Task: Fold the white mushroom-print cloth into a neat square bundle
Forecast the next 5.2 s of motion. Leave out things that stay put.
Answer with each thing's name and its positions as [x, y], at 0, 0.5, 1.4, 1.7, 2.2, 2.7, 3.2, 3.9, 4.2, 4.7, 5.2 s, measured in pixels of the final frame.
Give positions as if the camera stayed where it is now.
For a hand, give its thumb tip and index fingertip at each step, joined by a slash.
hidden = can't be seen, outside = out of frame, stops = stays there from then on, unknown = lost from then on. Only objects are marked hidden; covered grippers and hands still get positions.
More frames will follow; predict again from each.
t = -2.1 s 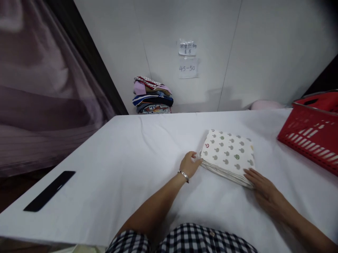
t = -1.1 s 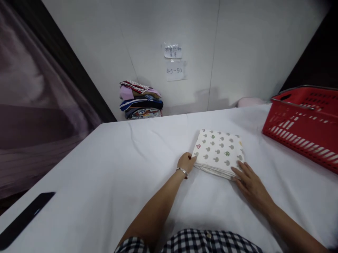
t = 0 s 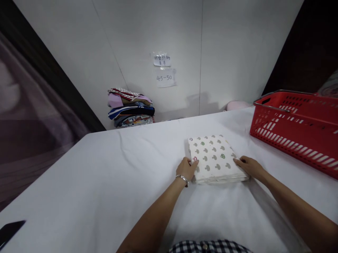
white mushroom-print cloth: [215, 158] [214, 159] [214, 158] [207, 159] [199, 159] [198, 160] stops
left hand: [197, 161]/[191, 164] [196, 159]/[192, 163] [196, 160]/[192, 164] [187, 161]/[183, 166] [185, 170]/[181, 174] [188, 175]/[184, 177] [179, 167]/[180, 170] stops
right hand: [233, 159]/[239, 165] [228, 150]/[231, 154] [223, 146]/[228, 149] [214, 146]/[218, 150] [208, 144]/[211, 142] [186, 166]/[183, 159] [178, 163]/[180, 165] [179, 164]/[181, 166] [180, 164]/[181, 166] stops

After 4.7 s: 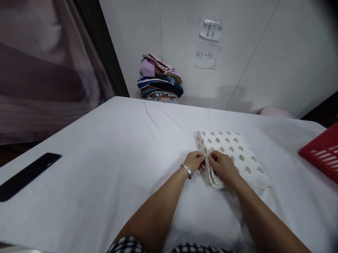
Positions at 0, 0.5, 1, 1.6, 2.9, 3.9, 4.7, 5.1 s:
left hand: [205, 157]/[205, 159] [205, 157]/[204, 159] [207, 157]/[206, 160] [208, 158]/[206, 161] [204, 159]/[205, 159] [210, 165]/[211, 165] [208, 163]/[207, 165] [208, 163]/[207, 164]
right hand: [209, 157]/[210, 160] [210, 159]/[210, 161] [209, 160]/[210, 161] [217, 160]/[214, 156] [217, 162]/[213, 157] [215, 162]/[212, 158] stops

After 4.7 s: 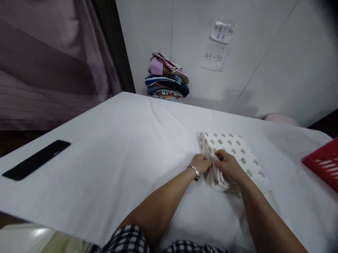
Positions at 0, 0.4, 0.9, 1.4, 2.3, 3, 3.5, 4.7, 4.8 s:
left hand: [210, 162]/[208, 165] [210, 163]/[209, 164] [210, 161]/[208, 164] [213, 158]/[207, 165] [210, 162]/[208, 167] [209, 164]/[210, 166] [206, 161]/[205, 165] [216, 158]/[207, 167] [215, 158]/[207, 168]
right hand: [218, 162]/[215, 158] [217, 163]/[214, 158] [216, 163]/[214, 159] [217, 158]/[214, 156] [216, 148]/[215, 141] [213, 163]/[213, 161] [218, 165]/[216, 163] [208, 179]/[214, 159] [209, 182]/[215, 161]

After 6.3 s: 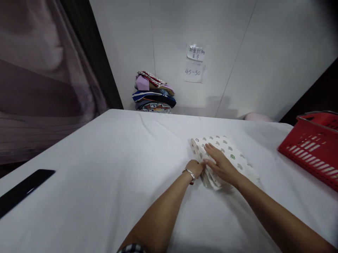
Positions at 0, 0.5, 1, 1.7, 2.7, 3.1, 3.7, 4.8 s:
left hand: [205, 162]/[202, 172] [204, 163]/[203, 173] [207, 165]/[206, 174] [192, 156]/[190, 152] [192, 156]/[193, 150] [191, 156]/[193, 150] [191, 156]/[193, 150] [196, 158]/[197, 162]
right hand: [207, 160]/[204, 148] [209, 160]/[206, 153] [229, 155]/[236, 147] [214, 163]/[212, 152] [200, 159]/[197, 155] [201, 156]/[198, 155] [199, 158]/[198, 156] [201, 154]/[198, 156]

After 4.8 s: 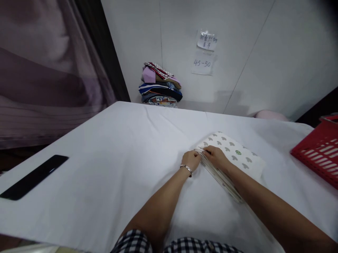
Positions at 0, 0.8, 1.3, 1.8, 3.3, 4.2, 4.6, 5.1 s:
left hand: [199, 156]/[199, 159] [203, 158]/[204, 160] [203, 158]/[202, 159] [204, 155]/[203, 158] [203, 154]/[202, 159] [203, 154]/[202, 158] [203, 153]/[202, 158] [208, 154]/[204, 163]
right hand: [204, 152]/[201, 153] [207, 156]/[202, 157] [207, 156]/[201, 153] [208, 156]/[203, 154] [218, 159]/[214, 149] [221, 157]/[219, 148] [214, 171]/[209, 160] [219, 171]/[213, 165]

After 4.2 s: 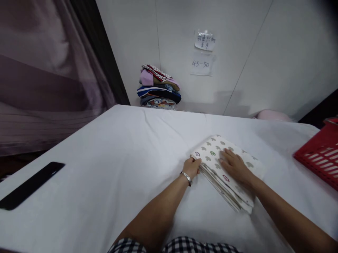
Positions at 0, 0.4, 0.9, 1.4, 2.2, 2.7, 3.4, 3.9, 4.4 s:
left hand: [202, 159]/[200, 163] [201, 158]/[200, 163] [206, 160]/[202, 169] [204, 162]/[204, 169] [209, 163]/[206, 171] [210, 166]/[206, 171] stops
right hand: [220, 162]/[218, 153] [213, 177]/[207, 166] [217, 178]/[211, 171] [210, 174]/[206, 159] [214, 184]/[210, 165] [227, 173]/[225, 159] [230, 172]/[228, 160] [215, 176]/[207, 164] [213, 172]/[207, 166]

